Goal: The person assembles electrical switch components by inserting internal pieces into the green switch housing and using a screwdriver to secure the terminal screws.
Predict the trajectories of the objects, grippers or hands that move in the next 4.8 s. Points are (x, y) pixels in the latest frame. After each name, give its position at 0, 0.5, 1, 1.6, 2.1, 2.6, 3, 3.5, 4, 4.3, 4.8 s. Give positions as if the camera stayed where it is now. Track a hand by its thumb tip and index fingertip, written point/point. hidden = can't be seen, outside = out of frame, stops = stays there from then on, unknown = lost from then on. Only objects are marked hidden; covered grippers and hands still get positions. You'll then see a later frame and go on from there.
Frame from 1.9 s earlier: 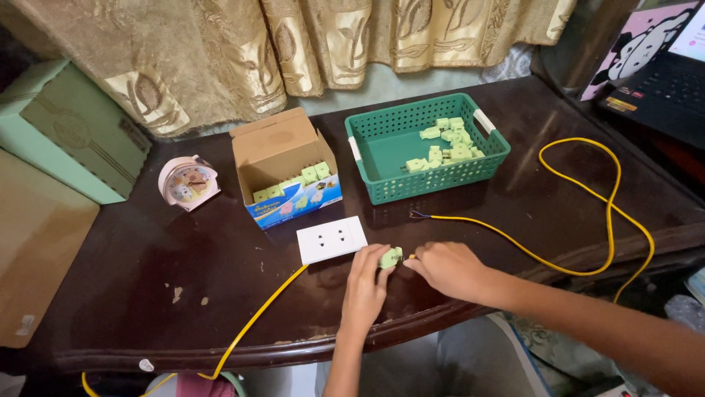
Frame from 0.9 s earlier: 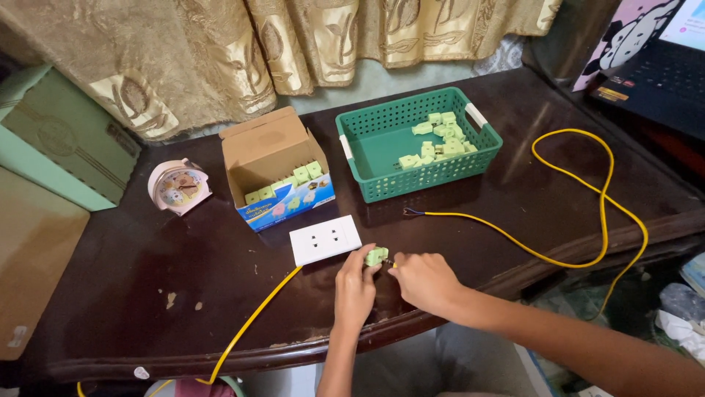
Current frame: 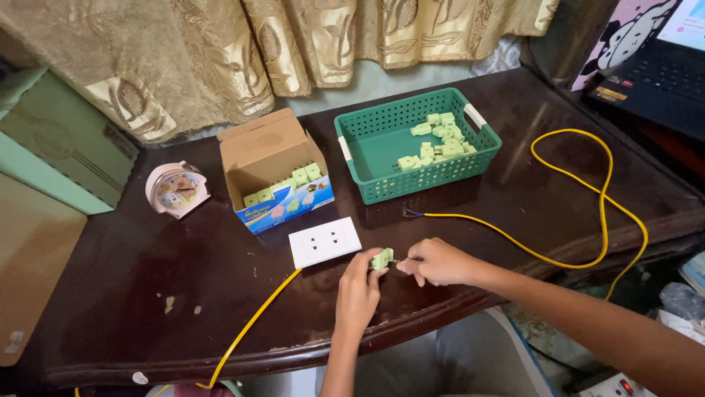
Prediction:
light green plug housing: (382, 259) (381, 263) (379, 257) (383, 264) (386, 266) (390, 269) stops
yellow and red screwdriver: (399, 261) (398, 257) (397, 253) (394, 242) (397, 246) (390, 241) (389, 245) (396, 242) (388, 244) stops
left hand: (377, 269)/(380, 252) (376, 271)/(380, 253) (382, 268)/(374, 252) (385, 272)/(382, 256) (390, 277)/(384, 260) stops
right hand: (399, 264)/(415, 279) (411, 262)/(405, 259) (399, 269)/(395, 248) (389, 252)/(383, 240) (394, 249)/(392, 242) (389, 238)/(379, 225) (391, 236)/(376, 231) (392, 235)/(395, 230) (389, 235)/(371, 231) (389, 237)/(367, 226) (384, 238)/(384, 240)

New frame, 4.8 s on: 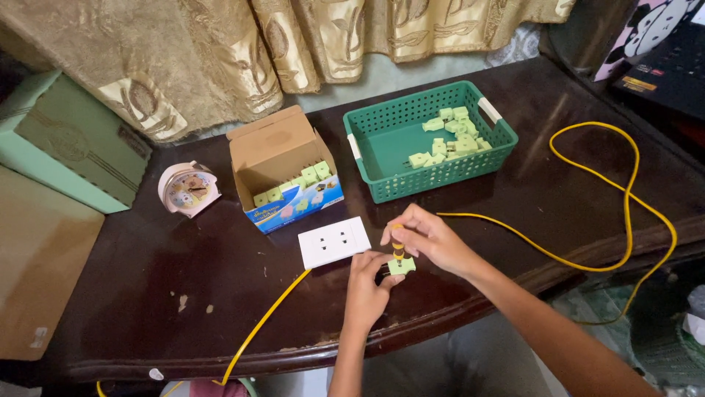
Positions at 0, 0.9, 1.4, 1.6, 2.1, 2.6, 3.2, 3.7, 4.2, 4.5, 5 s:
light green plug housing: (401, 266) (401, 271) (405, 281) (406, 280) (403, 284) (402, 284) (409, 282) (406, 278) (406, 275) (405, 273) (405, 266)
yellow and red screwdriver: (398, 243) hidden hidden hidden hidden hidden hidden hidden (403, 248) (406, 248) (412, 241)
left hand: (401, 276)/(397, 257) (403, 281)/(399, 262) (406, 289)/(402, 269) (433, 291)/(389, 275) (411, 291)/(396, 280) (396, 284)/(380, 281) (425, 287)/(404, 271) (405, 288)/(399, 268) (406, 284)/(400, 267) (406, 282)/(399, 266) (409, 280)/(396, 264)
right hand: (394, 233)/(394, 234) (384, 226)/(404, 249) (378, 240)/(403, 259) (378, 240)/(404, 257) (370, 246)/(397, 265) (375, 246)/(403, 264) (383, 242)/(411, 260) (383, 234)/(401, 248) (406, 234)/(388, 222) (406, 240)/(402, 227) (408, 230)/(407, 219)

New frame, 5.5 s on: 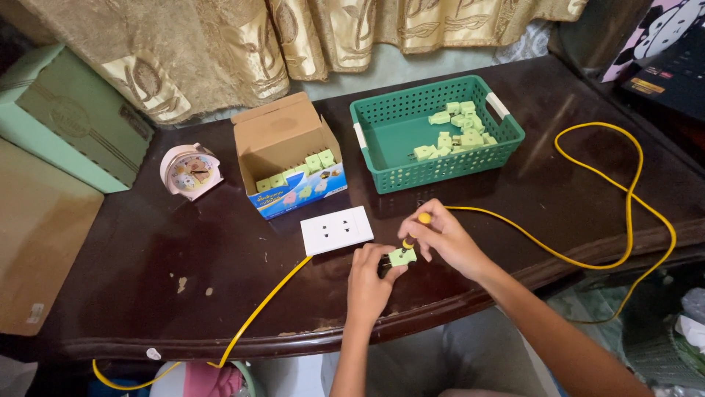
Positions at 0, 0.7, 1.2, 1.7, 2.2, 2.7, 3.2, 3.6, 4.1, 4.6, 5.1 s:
yellow and red screwdriver: (414, 233) (409, 230) (410, 232) (407, 228) (406, 230) (411, 228) (409, 226) (409, 226) (427, 219) (417, 227) (412, 226)
tiny housing screw: hidden hidden hidden hidden hidden hidden hidden hidden (403, 245) (388, 247) (380, 240)
left hand: (407, 270)/(395, 255) (405, 268)/(394, 253) (405, 265)/(394, 251) (405, 265)/(392, 251) (405, 263)/(393, 249) (406, 262)/(393, 249) (405, 262)/(392, 249) (404, 262)/(391, 248) (403, 274)/(390, 250) (396, 273)/(386, 254) (394, 274)/(392, 270)
right hand: (410, 223)/(409, 216) (417, 210)/(400, 208) (414, 214)/(402, 211) (405, 222)/(396, 203) (407, 219)/(399, 211) (410, 214)/(405, 212) (406, 217)/(402, 211) (407, 217)/(402, 212) (437, 200)/(426, 207) (429, 212)/(418, 215) (428, 218)/(416, 215)

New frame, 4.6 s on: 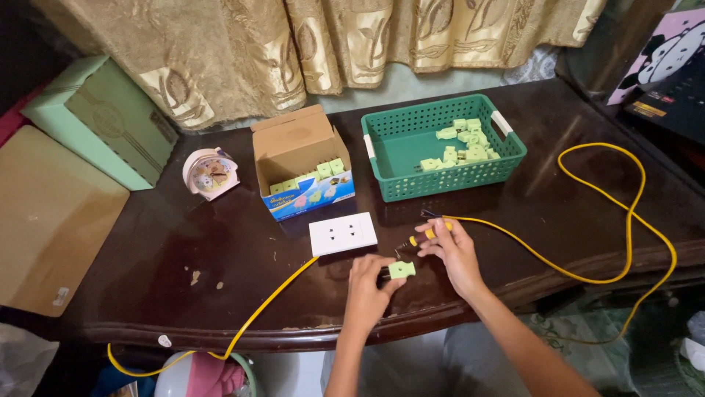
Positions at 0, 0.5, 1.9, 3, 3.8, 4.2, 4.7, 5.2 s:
yellow and red screwdriver: (426, 235) (422, 234) (424, 234) (410, 254) stops
small metal plug pin: hidden hidden (377, 264) (381, 240) stops
left hand: (404, 280)/(394, 260) (402, 279)/(400, 275) (378, 260)/(373, 265) (377, 247)/(374, 240) (385, 247)/(381, 239) stops
right hand: (438, 221)/(427, 223) (437, 227)/(426, 224) (420, 238)/(418, 229) (399, 257)/(401, 248) (401, 259)/(406, 248) (401, 256)/(410, 247) stops

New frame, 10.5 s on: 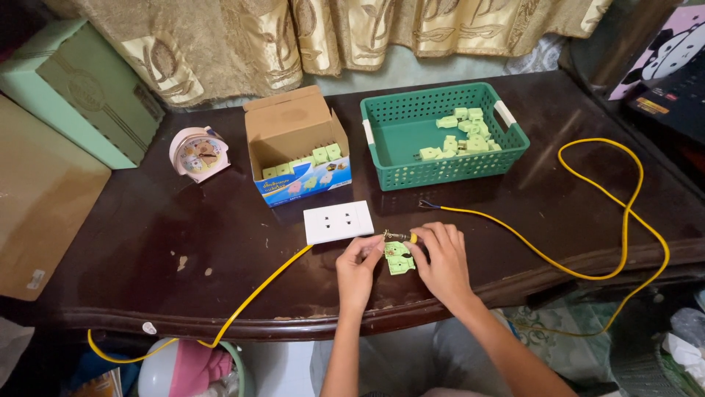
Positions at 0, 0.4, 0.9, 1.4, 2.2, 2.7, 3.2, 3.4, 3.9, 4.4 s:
small metal plug pin: (384, 235) (384, 234) (383, 234) (384, 234) (383, 233) (382, 233) (370, 246) (369, 246) hidden hidden
small metal plug pin: hidden hidden hidden hidden hidden hidden (382, 254) (382, 254) (383, 254) (377, 230)
left hand: (385, 247)/(383, 237) (385, 246)/(384, 236) (385, 247)/(383, 236) (386, 247)/(384, 237) (382, 247)/(381, 237) (384, 247)/(382, 237) (364, 254)/(365, 246) (366, 254)/(367, 249) (378, 254)/(375, 259) (375, 243)/(374, 239)

